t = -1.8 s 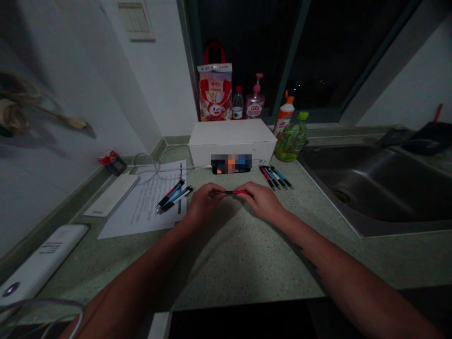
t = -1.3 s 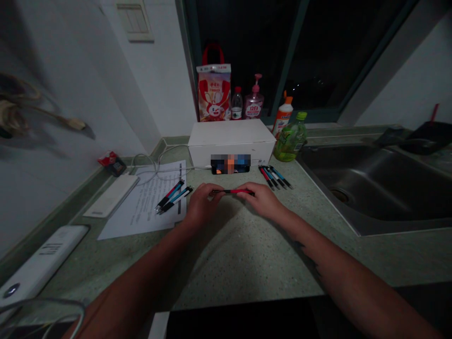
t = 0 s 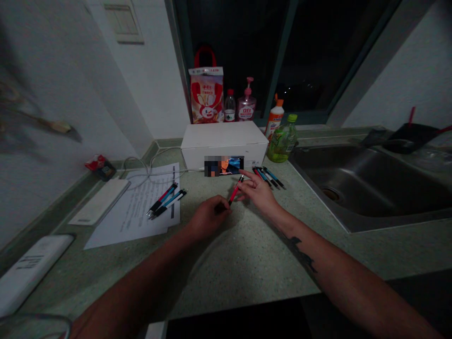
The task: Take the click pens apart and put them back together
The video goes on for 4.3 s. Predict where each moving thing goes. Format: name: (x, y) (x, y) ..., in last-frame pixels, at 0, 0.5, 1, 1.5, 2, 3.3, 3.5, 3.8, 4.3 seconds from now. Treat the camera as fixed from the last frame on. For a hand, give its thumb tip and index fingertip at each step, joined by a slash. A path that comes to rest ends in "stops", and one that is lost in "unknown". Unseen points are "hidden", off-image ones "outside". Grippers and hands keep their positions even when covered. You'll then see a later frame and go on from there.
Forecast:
red click pen: (234, 194) (233, 191) (232, 191) (273, 167) (276, 175) stops
white click pen: (172, 201) (172, 201) (172, 201) (172, 201) hidden (227, 192) (229, 195) stops
black pen grip section: (160, 210) (160, 210) (160, 210) (160, 210) hidden (213, 193) (216, 197) (217, 196) (220, 198)
left hand: (229, 211)/(227, 212) (222, 207)/(227, 207) (220, 205)/(226, 206) (215, 200)/(219, 193) (198, 193)/(198, 187) (212, 195)/(216, 194) (215, 197)/(218, 198) (216, 199)/(218, 194) (218, 198)/(218, 204)
right hand: (236, 184)/(236, 173) (234, 183)/(240, 187) (233, 184)/(236, 187) (271, 170)/(269, 166) (280, 177)/(275, 174) (235, 193)/(233, 195) stops

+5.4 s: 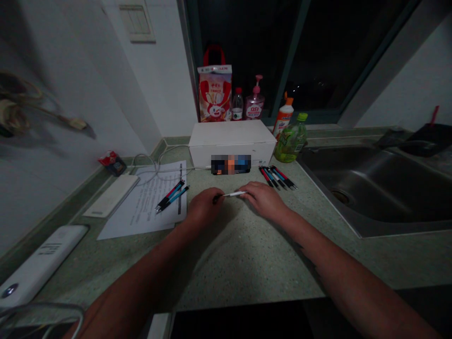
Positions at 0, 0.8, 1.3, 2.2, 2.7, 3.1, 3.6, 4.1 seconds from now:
black pen grip section: (218, 198) (222, 207) (225, 212) (221, 202) (218, 197) (220, 200) stops
thin white ink refill: (227, 195) (239, 210) (239, 210) (239, 210) (232, 197) (235, 199) (235, 199) (232, 205)
left hand: (221, 198)/(224, 199) (229, 202)/(229, 193) (224, 200)/(227, 201) (226, 212)/(227, 214) (219, 200)/(221, 196) (221, 201)/(225, 202) stops
right hand: (242, 195)/(237, 194) (238, 194)/(234, 193) (242, 190)/(238, 189) (240, 193)/(237, 193) (244, 193)/(242, 194) (242, 196)/(240, 198) (244, 196)/(242, 198) (244, 203)/(242, 205)

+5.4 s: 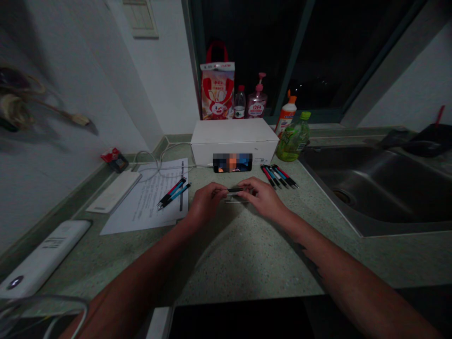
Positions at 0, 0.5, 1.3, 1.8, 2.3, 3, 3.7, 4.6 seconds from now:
black pen grip section: (234, 189) (237, 192) (237, 207) (240, 199) (238, 195) stops
left hand: (225, 192)/(226, 195) (227, 194)/(229, 196) (216, 200)/(220, 201) (222, 197)/(224, 197) (229, 197)/(228, 197) stops
right hand: (238, 192)/(238, 189) (235, 196)/(235, 193) (237, 211)/(233, 207) (237, 204)/(236, 202) (239, 198)/(239, 197) (238, 194)/(234, 192) (238, 192)/(239, 197) (238, 195)/(238, 199)

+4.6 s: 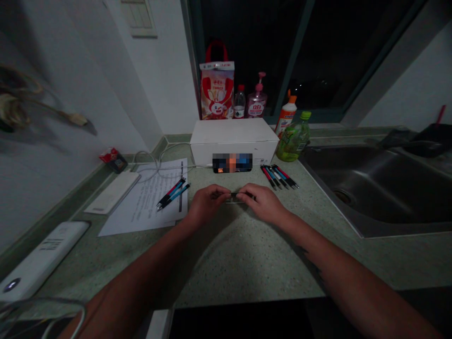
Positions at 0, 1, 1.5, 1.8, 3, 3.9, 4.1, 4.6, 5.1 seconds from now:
white click pen: hidden (234, 195) (234, 195) (234, 194) (238, 195) (239, 189) (236, 191) (238, 189) (246, 184)
black pen grip section: (234, 195) (242, 214) stops
thin white ink refill: (235, 202) (235, 202) (235, 202) (235, 202) (235, 202) (235, 202) (235, 202) (237, 204) (235, 191)
left hand: (228, 196)/(228, 196) (221, 200)/(223, 204) (216, 201)/(218, 207) (216, 202)/(218, 208) (231, 202)/(235, 198) (222, 191)/(224, 192) (224, 193)/(226, 194) (227, 198)/(228, 193) (221, 193)/(224, 198)
right hand: (237, 196)/(238, 200) (245, 201)/(244, 203) (246, 201)/(245, 203) (245, 200)/(245, 203) (240, 197)/(237, 195) (247, 189)/(244, 189) (245, 192)/(241, 192) (242, 193)/(240, 192) (251, 187)/(249, 187)

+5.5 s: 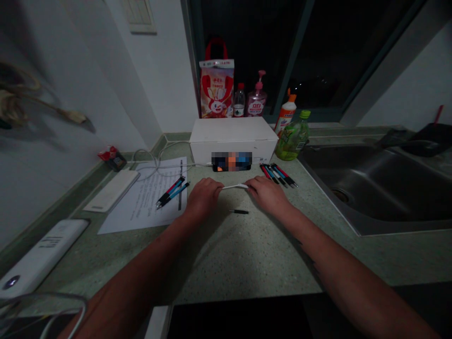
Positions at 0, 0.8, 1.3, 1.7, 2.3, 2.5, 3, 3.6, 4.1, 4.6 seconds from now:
white click pen: (242, 186) (247, 181) (244, 181) (240, 184) (238, 189) stops
black pen grip section: (242, 212) (242, 212) (216, 178) (219, 183) (229, 190) (229, 191) (228, 194) (228, 195) (228, 191) (229, 190)
thin white ink refill: (230, 187) (234, 183) (236, 180) (232, 184) hidden hidden hidden hidden hidden hidden
left hand: (219, 187)/(223, 190) (239, 216)/(240, 213) (211, 183)/(215, 180) (214, 185)/(217, 183) (222, 192)/(227, 192) (223, 192)/(227, 193) (223, 195)/(227, 195) (225, 197)/(229, 196) (226, 193)/(226, 191) (225, 192)/(225, 191)
right hand: (248, 188)/(245, 187) (251, 186)/(239, 178) (252, 185)/(239, 180) (252, 189)/(237, 183) (243, 191)/(233, 187) (241, 192)/(234, 191) (240, 194)/(232, 194) (237, 196)/(234, 198) (238, 194)/(234, 196) (238, 194)/(234, 194)

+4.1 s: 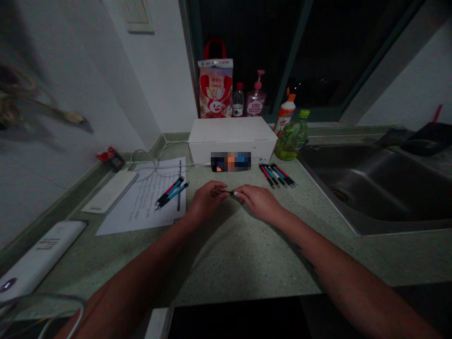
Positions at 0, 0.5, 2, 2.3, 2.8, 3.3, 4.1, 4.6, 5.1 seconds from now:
white click pen: (234, 193) (235, 192) (235, 196) (240, 186) (242, 192) (243, 193) (290, 165) (284, 171) (289, 176)
black pen grip section: (227, 192) (228, 191) (229, 195) (229, 192) (237, 204) (238, 204) hidden hidden hidden
blue click pen: (174, 193) (174, 193) (174, 193) (174, 193) (174, 193) (174, 193) (174, 193) (192, 190) (209, 187)
left hand: (225, 193)/(225, 192) (224, 193)/(224, 191) (225, 196)/(226, 197) (227, 197)/(226, 197) (239, 212)/(235, 211) (238, 212)/(235, 211) (225, 197)/(227, 192) (190, 186)/(192, 182) (205, 190)/(209, 188)
right hand: (237, 195)/(233, 197) (237, 195)/(233, 195) (236, 197)/(233, 203) (244, 180)/(245, 179) (241, 181)/(240, 169) (241, 181)/(240, 168) (294, 170)/(290, 167) (288, 171)/(285, 167) (250, 179)/(244, 174)

